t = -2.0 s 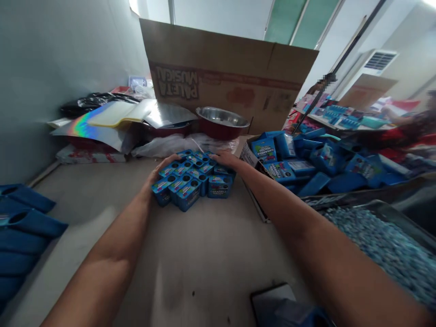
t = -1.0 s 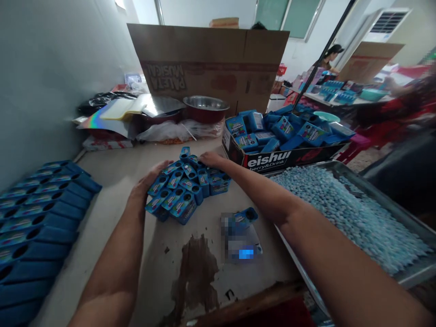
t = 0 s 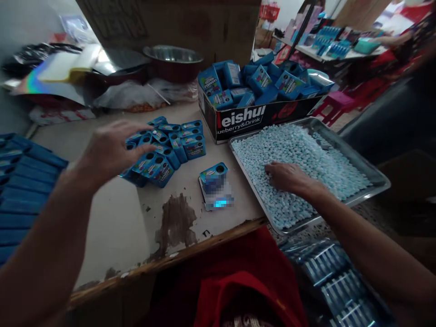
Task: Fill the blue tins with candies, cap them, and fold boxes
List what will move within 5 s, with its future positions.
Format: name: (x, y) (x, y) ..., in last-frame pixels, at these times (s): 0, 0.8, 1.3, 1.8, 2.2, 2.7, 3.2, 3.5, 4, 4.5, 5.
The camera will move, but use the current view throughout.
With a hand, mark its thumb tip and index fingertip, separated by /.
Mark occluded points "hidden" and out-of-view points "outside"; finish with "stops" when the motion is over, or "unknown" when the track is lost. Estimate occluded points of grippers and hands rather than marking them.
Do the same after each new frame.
pinch of pale blue candies: hidden hidden hidden (270, 171) (238, 159) (219, 164) hidden hidden hidden hidden hidden
left hand: (156, 143)/(151, 127) (194, 185)/(192, 176) (186, 191)/(184, 179) (194, 192)/(191, 183) (194, 193)/(191, 183) (185, 195)/(183, 184) (191, 197)/(189, 187) (190, 200)/(188, 190) (190, 198)/(188, 188) (188, 203)/(185, 192) (194, 199)/(191, 188)
right hand: (273, 179)/(268, 176) (233, 168)/(228, 167) (235, 161)/(228, 162) (269, 176)/(266, 174) (238, 165)/(234, 163) (221, 162)/(215, 162) (250, 186)/(248, 187) (240, 198)/(241, 201) (232, 169)/(234, 171) (224, 165)/(225, 164) (266, 179)/(263, 178)

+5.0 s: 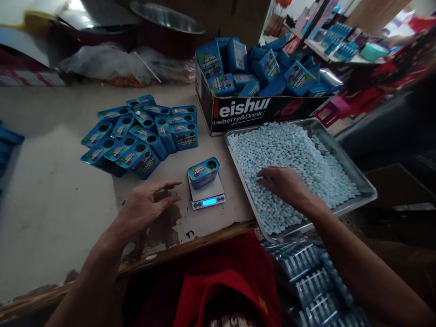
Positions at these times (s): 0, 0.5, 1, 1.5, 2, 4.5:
left hand: (180, 197)/(178, 184) (177, 194)/(177, 182) (169, 193)/(170, 181) (177, 191)/(177, 179) (184, 192)/(182, 175) (95, 179)/(93, 158)
right hand: (262, 180)/(258, 179) (223, 162)/(223, 161) (208, 162)/(207, 157) (259, 183)/(256, 178) (262, 177)/(259, 176) (262, 181)/(258, 174)

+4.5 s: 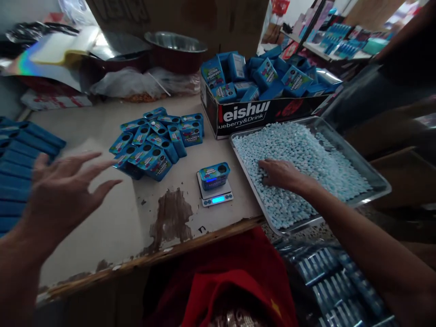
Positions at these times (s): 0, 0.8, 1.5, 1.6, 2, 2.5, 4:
blue candy tin: (215, 175) (215, 175) (215, 175) (215, 175) (215, 175) (215, 175) (245, 160)
handful of pale blue candies: hidden (272, 168) (227, 155) (223, 158) (226, 163) hidden hidden
left hand: (122, 178)/(121, 161) (192, 188)/(189, 173) (192, 185)/(185, 167) (188, 185)/(181, 168) (185, 185)/(180, 168) (189, 183)/(185, 167) (237, 164)/(252, 155)
right hand: (267, 179)/(263, 172) (265, 174)/(268, 174) (222, 163)/(220, 164) (218, 164)/(216, 166) (218, 171)/(217, 169) (222, 161)/(225, 158) (266, 159)/(256, 159)

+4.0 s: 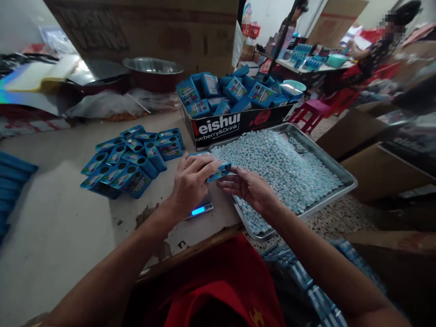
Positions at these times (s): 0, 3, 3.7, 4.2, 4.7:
right hand: (236, 168)/(228, 169) (190, 191)/(197, 188) (248, 182)/(247, 181) (252, 169)/(257, 172) (198, 175)/(196, 180)

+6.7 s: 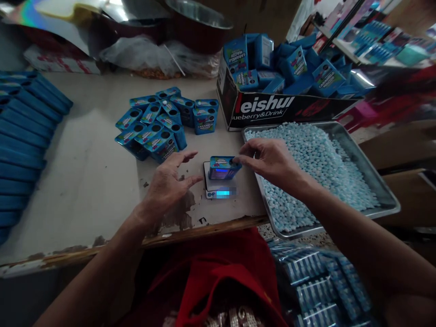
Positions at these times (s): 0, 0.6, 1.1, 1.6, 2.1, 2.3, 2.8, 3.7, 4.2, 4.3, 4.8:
blue candy tin: (224, 167) (224, 167) (271, 160) (254, 147) (223, 165) (222, 166) (222, 166) (228, 163) outside outside outside
blue candy tin: hidden hidden hidden hidden hidden hidden hidden hidden (160, 150) (158, 151) (170, 156)
few pale blue candies: hidden hidden hidden (279, 167) (273, 163) (269, 160) (249, 153) hidden hidden hidden hidden
left hand: (202, 176)/(197, 152) (211, 174)/(205, 151) (266, 159)/(282, 157) (256, 154)/(250, 137) (220, 175)/(209, 151) (193, 170)/(186, 152) (188, 160)/(184, 150) (233, 175)/(234, 157) (3, 217)/(3, 195) outside outside
right hand: (235, 158)/(241, 158) (239, 159)/(238, 162) (292, 152)/(279, 155) (285, 168)/(279, 158) (272, 156)/(272, 157) (269, 158)/(268, 153) (245, 152)/(244, 154) (269, 159)/(266, 150) (168, 141)/(171, 140) (167, 143)/(171, 142) (179, 150)/(185, 152)

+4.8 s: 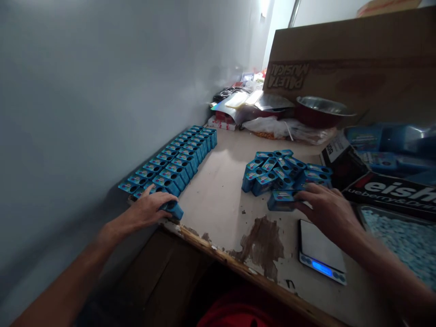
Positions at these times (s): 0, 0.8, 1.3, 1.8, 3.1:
blue candy tin: (170, 209) (208, 217) stops
blue candy tin: (283, 200) (341, 246) stops
pinch of pale blue candies: hidden hidden hidden outside (400, 247)
left hand: (168, 209)/(176, 202) (221, 214)/(227, 205) (257, 225)/(263, 219) (298, 237)/(298, 213) (298, 238)/(292, 216)
right hand: (295, 200)/(297, 203) (349, 252)/(352, 251) (426, 301)/(408, 283) outside (387, 249)/(374, 241)

